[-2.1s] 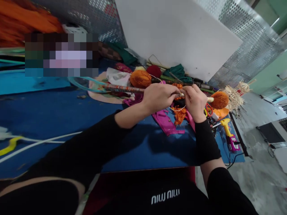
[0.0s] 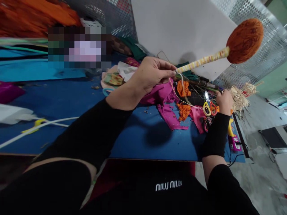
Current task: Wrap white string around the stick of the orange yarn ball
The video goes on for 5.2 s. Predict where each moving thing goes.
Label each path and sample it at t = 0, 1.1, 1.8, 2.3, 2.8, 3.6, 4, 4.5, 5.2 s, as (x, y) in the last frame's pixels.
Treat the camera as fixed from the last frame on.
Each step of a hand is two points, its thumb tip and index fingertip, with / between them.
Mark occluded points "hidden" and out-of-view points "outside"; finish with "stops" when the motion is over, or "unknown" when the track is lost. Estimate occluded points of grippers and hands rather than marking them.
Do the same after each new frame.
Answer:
stick with orange yarn ball: (182, 69) (186, 78) (188, 90) (189, 94) (187, 85) (179, 77) (187, 78) (184, 77) (185, 86)
white string: hidden (186, 85) (186, 103) (186, 103) (192, 85) (189, 86) (184, 86) (182, 84) (183, 99)
left hand: (176, 72)/(177, 71) (179, 83)/(183, 81) (184, 90)/(187, 89) (183, 92)/(188, 94) (179, 84)/(182, 82) (172, 79)/(174, 74) (181, 83)/(184, 79) (179, 82)/(182, 79) (180, 87)/(184, 86)

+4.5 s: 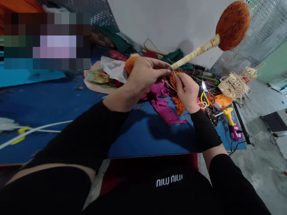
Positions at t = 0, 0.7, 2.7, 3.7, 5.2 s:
stick with orange yarn ball: (175, 66) (177, 76) (172, 65) (163, 65) (178, 73)
white string: (174, 75) (177, 91) hidden hidden (174, 95)
left hand: (170, 72)/(173, 69) (172, 78)/(178, 76) (162, 67)/(168, 66) (152, 68)/(159, 64) (170, 73)/(172, 72)
right hand: (176, 76)/(173, 82) (182, 75)/(180, 76) unknown

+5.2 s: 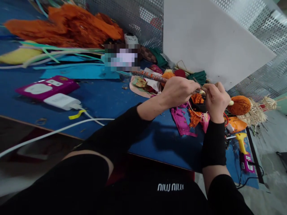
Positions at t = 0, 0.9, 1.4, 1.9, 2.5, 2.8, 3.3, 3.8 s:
stick with orange yarn ball: (201, 92) (200, 90) (197, 83) (202, 82) (200, 75) (200, 78) (199, 84) (200, 93)
white string: (193, 109) (203, 87) (221, 89) (212, 86) (198, 81) (197, 84) (194, 100) (198, 104)
left hand: (195, 90)/(195, 90) (194, 87)/(197, 88) (188, 79)/(193, 80) (193, 81)/(200, 81) (191, 77)/(198, 75) (190, 77)/(194, 77) (193, 84)/(196, 84) (194, 92)/(197, 90)
right hand: (206, 85)/(202, 87) (211, 90)/(213, 85) (250, 98)/(251, 95) unknown

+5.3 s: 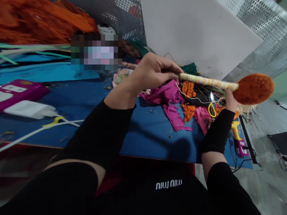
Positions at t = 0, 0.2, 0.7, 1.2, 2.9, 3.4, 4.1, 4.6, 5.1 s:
stick with orange yarn ball: (184, 76) (185, 72) (186, 67) (187, 71) (189, 83) (180, 76) (189, 74) (187, 71) (188, 81)
white string: (193, 97) (194, 89) (186, 76) (185, 77) (190, 97) (207, 78) (190, 90) (184, 77) (186, 99)
left hand: (178, 76)/(182, 75) (181, 73)/(184, 70) (179, 71)/(183, 69) (178, 73)/(181, 71) (182, 82)/(185, 83) (171, 74)/(176, 73) (181, 76)/(187, 75) (179, 73)/(184, 69) (183, 81)/(186, 80)
right hand: (225, 83)/(222, 84) (217, 77)/(215, 80) (187, 76)/(185, 81) (188, 81)/(182, 84) (202, 86)/(202, 88) (233, 80)/(232, 85) (200, 78)/(201, 82) (186, 80)/(183, 86) (191, 76)/(189, 80)

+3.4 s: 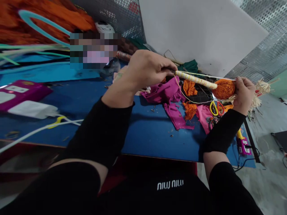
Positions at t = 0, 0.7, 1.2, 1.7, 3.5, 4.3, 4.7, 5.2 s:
stick with orange yarn ball: (180, 74) (190, 71) (188, 68) (189, 78) (185, 72) (184, 63) (186, 68) (190, 82)
white string: (209, 76) (191, 89) (185, 74) (187, 97) (202, 85) (184, 71) (185, 76) (191, 101)
left hand: (172, 72)/(176, 70) (182, 73)/(187, 72) (179, 70)/(185, 66) (184, 78)/(187, 78) (183, 73)/(184, 72) (177, 69)/(182, 64) (178, 71)/(182, 70) (185, 83)/(187, 81)
right hand: (236, 77)/(235, 83) (202, 75)/(203, 80) (187, 78)/(183, 84) (192, 74)/(190, 77) (229, 81)/(230, 81) (186, 72)/(184, 83) (186, 77)/(184, 85) (191, 73)/(191, 80)

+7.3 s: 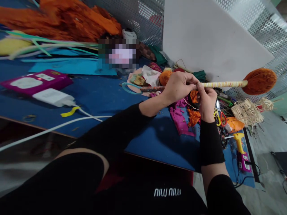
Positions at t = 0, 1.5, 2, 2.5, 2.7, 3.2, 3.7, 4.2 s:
stick with orange yarn ball: (203, 85) (199, 86) (200, 95) (200, 90) (194, 82) (192, 84) (197, 78) (196, 74)
white string: (191, 105) (192, 107) (194, 108) (206, 90) (215, 87) (202, 92) (191, 96) (195, 80)
left hand: (195, 86)/(200, 86) (192, 86)/(197, 85) (194, 94)/(199, 93) (191, 88)/(196, 88) (185, 81)/(193, 80) (185, 85)/(192, 84) (189, 82)/(195, 80) (187, 78)/(194, 77)
right hand: (197, 80)/(197, 91) (203, 83)/(201, 85) (203, 88)/(200, 91) (212, 91)/(213, 87) (238, 95)/(237, 93) unknown

